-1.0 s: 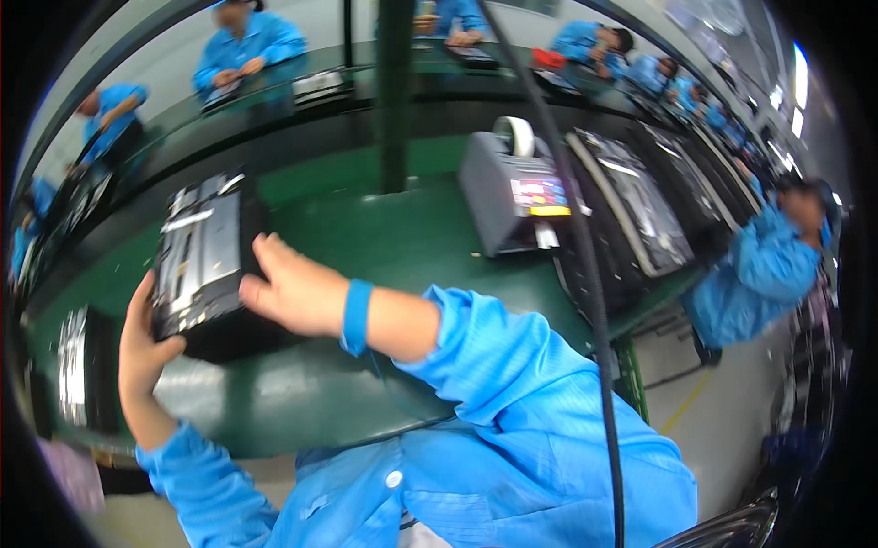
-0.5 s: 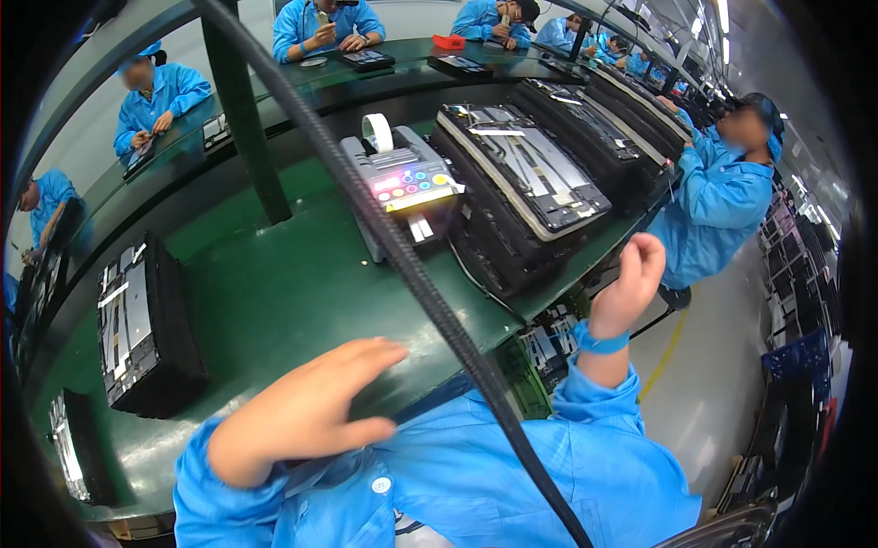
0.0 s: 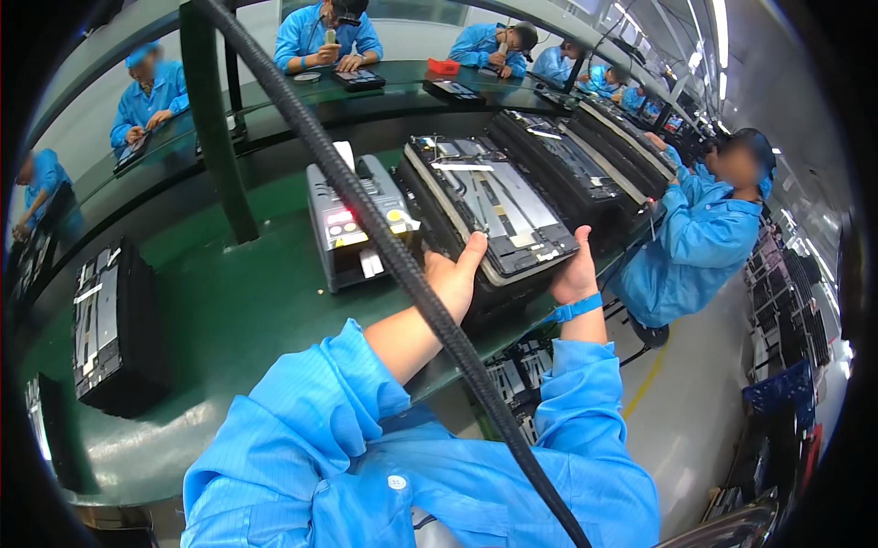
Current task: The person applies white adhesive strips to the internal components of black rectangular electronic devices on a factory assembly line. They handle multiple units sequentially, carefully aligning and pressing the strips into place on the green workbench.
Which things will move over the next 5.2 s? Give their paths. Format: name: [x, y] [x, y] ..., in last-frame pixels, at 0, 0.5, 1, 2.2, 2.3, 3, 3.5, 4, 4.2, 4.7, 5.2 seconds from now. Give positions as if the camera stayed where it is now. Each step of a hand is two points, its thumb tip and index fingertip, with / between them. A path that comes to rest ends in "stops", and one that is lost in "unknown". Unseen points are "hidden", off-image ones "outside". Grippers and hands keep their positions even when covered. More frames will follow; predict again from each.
stack of black tablet devices with silver panels: [487, 216] [514, 180] [257, 339] [260, 375] stops
white adhesive strip: hidden hidden hidden hidden hidden [222, 275] [182, 293] [179, 305] [174, 281] [182, 289] [194, 285]
white adhesive strip: hidden hidden hidden hidden hidden [238, 258] [192, 274] [190, 286] [182, 260] [191, 265] [197, 261]
left hand: [477, 237]/[438, 246] [516, 254]/[438, 206] [199, 439]/[220, 373] [236, 389]/[227, 388] [227, 385]/[220, 388] [205, 352]/[186, 325] [208, 358]/[192, 327] stops
right hand: [586, 225]/[539, 225] [633, 234]/[581, 210] [377, 362]/[328, 349] [237, 393]/[247, 381] [234, 377]/[245, 359] [238, 320]/[234, 282] [213, 302]/[190, 289] [206, 314]/[186, 299] [204, 307]/[187, 282] [207, 307]/[190, 284] [216, 308]/[206, 285]

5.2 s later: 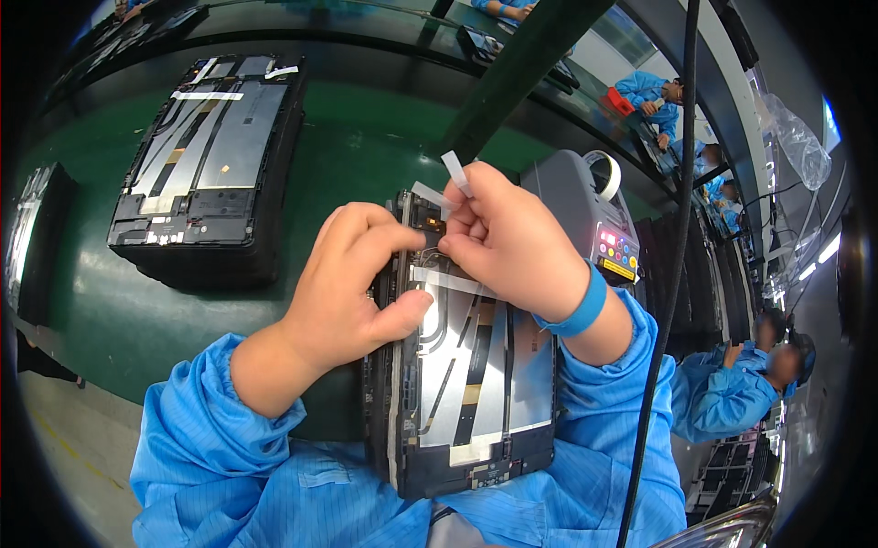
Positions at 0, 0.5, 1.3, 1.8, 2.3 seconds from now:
white adhesive strip: [429, 195] [439, 187] [443, 182] [428, 253] [452, 241]
white adhesive strip: [456, 171] [467, 168] [470, 165] [444, 186] [472, 197]
right hand: [447, 241]/[450, 207] [450, 236]/[452, 203] [453, 236]/[457, 203] [441, 239]/[450, 216] [464, 222]/[463, 234]

